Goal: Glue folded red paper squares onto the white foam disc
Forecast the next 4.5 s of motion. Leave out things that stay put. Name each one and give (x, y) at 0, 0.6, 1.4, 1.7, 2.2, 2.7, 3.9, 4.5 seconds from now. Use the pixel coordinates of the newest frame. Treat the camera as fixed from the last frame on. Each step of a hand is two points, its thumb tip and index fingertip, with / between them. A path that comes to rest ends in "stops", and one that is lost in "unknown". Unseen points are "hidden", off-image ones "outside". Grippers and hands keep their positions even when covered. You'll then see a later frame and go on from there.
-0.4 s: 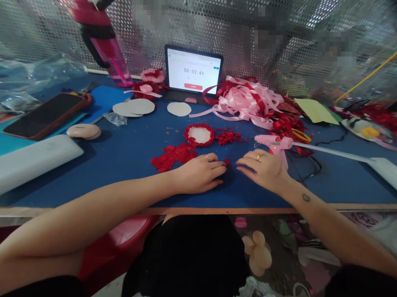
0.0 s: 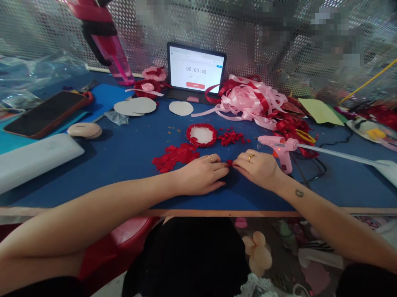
small red paper square: (230, 164) (223, 158) (222, 163) (222, 159) (223, 160) (225, 163) (226, 165) (225, 168)
left hand: (225, 183)/(227, 175) (218, 161)/(215, 159) (217, 165)/(219, 164) (217, 164)/(219, 163) (218, 163)/(221, 164) (220, 165)/(223, 167) (219, 165)/(224, 165) (216, 168)/(226, 170)
right hand: (236, 163)/(234, 164) (234, 158)/(232, 156) (231, 166)/(228, 165) (234, 165)/(228, 164) (229, 164)/(227, 158) (229, 165)/(227, 163) (229, 167)/(226, 168) (227, 169)/(224, 171)

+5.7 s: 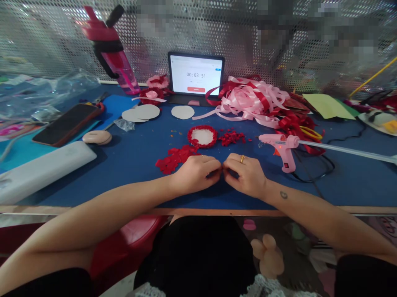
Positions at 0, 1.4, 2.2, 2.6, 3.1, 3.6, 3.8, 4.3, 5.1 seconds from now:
left hand: (218, 170)/(216, 174) (218, 172)/(219, 175) (217, 177)/(216, 184) (218, 177)/(215, 184) (219, 172)/(220, 177) (219, 171)/(221, 173) (218, 172)/(219, 175) (220, 175)/(213, 182) (219, 170)/(220, 171)
right hand: (226, 170)/(225, 173) (226, 172)/(226, 175) (227, 178)/(228, 183) (226, 180)/(228, 184) (227, 173)/(226, 176) (229, 172)/(226, 172) (228, 173)/(226, 175) (226, 176)/(227, 180) (229, 172)/(229, 172)

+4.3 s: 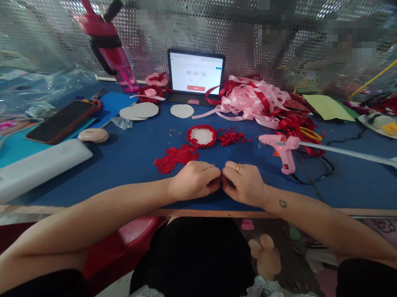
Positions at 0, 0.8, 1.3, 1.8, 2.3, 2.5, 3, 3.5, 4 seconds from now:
small red paper square: hidden hidden hidden hidden hidden hidden (196, 156) (222, 173) (224, 169)
left hand: (219, 176)/(212, 183) (218, 171)/(219, 172) (220, 171)/(221, 171) (203, 145)/(204, 149) (189, 138)/(196, 138) (194, 147)/(196, 148) (197, 154)/(195, 155) (222, 173)/(221, 173) (219, 171)/(222, 170)
right hand: (225, 177)/(226, 181) (228, 173)/(228, 173) (230, 171)/(226, 170) (246, 143)/(252, 148) (246, 145)/(244, 144) (241, 148)/(247, 151) (235, 159)/(244, 165) (228, 162)/(230, 166) (233, 157)/(234, 160)

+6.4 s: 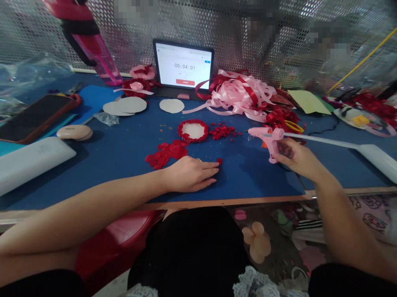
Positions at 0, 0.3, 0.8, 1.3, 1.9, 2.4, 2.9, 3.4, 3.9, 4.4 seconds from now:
pink hot glue gun: (270, 138) (273, 138) (252, 160) (250, 161) (248, 162) (236, 148) (232, 145) (250, 134) (302, 123) (270, 137)
right hand: (272, 155)/(276, 147) (265, 150)/(262, 149) (252, 174)/(263, 185) (251, 174)/(262, 185) (252, 174)/(246, 170) (245, 163)/(269, 174) (243, 160)/(260, 166) (253, 153)/(272, 161) (287, 132)/(283, 146) (270, 148)/(275, 144)

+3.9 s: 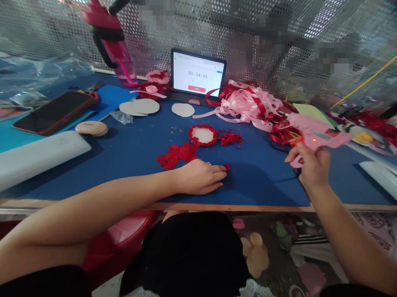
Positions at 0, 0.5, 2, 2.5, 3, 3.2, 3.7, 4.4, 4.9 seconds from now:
pink hot glue gun: (312, 136) (278, 146) stops
small red paper square: (227, 167) (227, 167) (221, 156) (225, 164) (224, 163) (224, 160) (226, 162) stops
left hand: (220, 184)/(226, 176) (221, 183)/(226, 178) (219, 158)/(213, 157) (219, 168)/(222, 164) (219, 169)/(222, 165) (220, 165)/(223, 162) stops
right hand: (296, 143)/(291, 156) (277, 157)/(282, 154) (232, 158)/(229, 157) (234, 168)/(232, 167) (234, 166)/(234, 167) (236, 165)/(234, 164) (230, 165)/(228, 162) (230, 164)/(230, 165) (230, 165)/(229, 166)

